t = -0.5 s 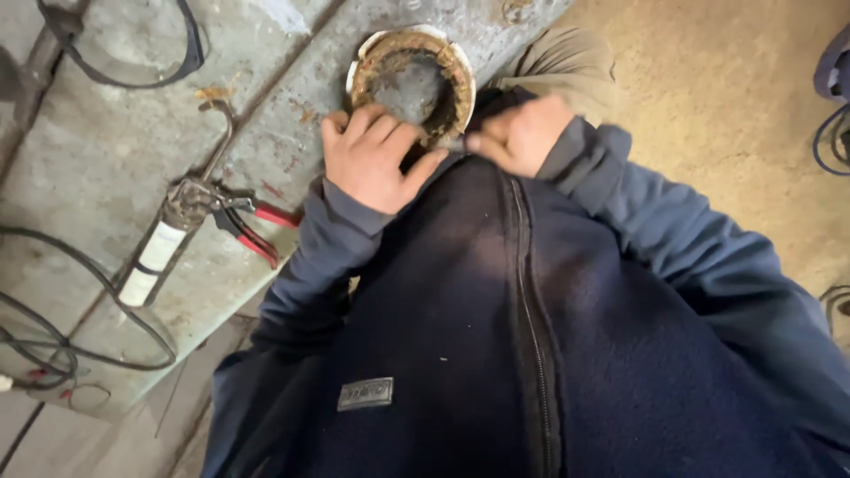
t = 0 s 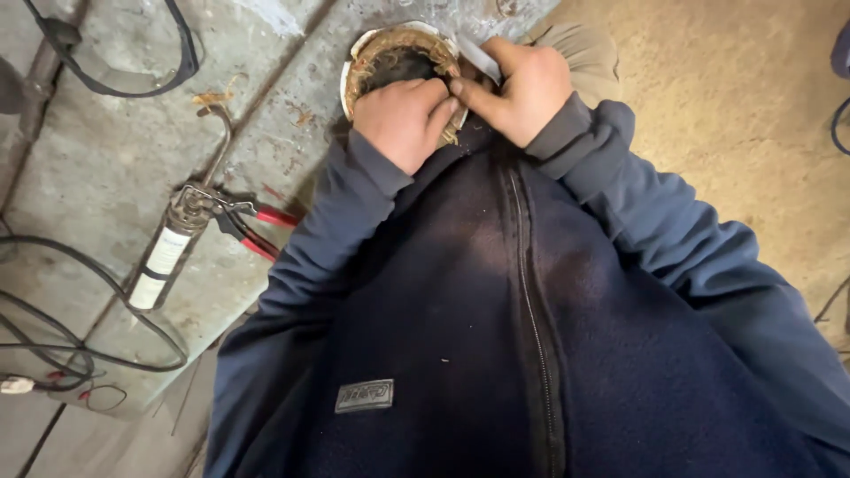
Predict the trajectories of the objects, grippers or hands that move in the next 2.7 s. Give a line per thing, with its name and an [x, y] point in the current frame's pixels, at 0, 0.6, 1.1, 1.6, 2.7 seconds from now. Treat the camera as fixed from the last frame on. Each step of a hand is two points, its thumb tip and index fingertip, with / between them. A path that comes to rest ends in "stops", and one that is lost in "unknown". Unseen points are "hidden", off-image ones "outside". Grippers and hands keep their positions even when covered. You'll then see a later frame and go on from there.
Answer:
round motor stator with copper windings and white rim: [402, 84] [410, 89] [419, 95] [422, 89] [423, 83]
small metal knife: [481, 61] [509, 48] [505, 131] [500, 123] [484, 92]
left hand: [457, 102]/[441, 102] [447, 97]/[452, 75] [437, 107]/[458, 82] [457, 101]/[455, 91] [455, 128]/[442, 124]
right hand: [457, 85]/[480, 69] [500, 75]/[520, 58] [525, 148]/[506, 115] [520, 142]/[501, 110] [499, 102]/[505, 95]

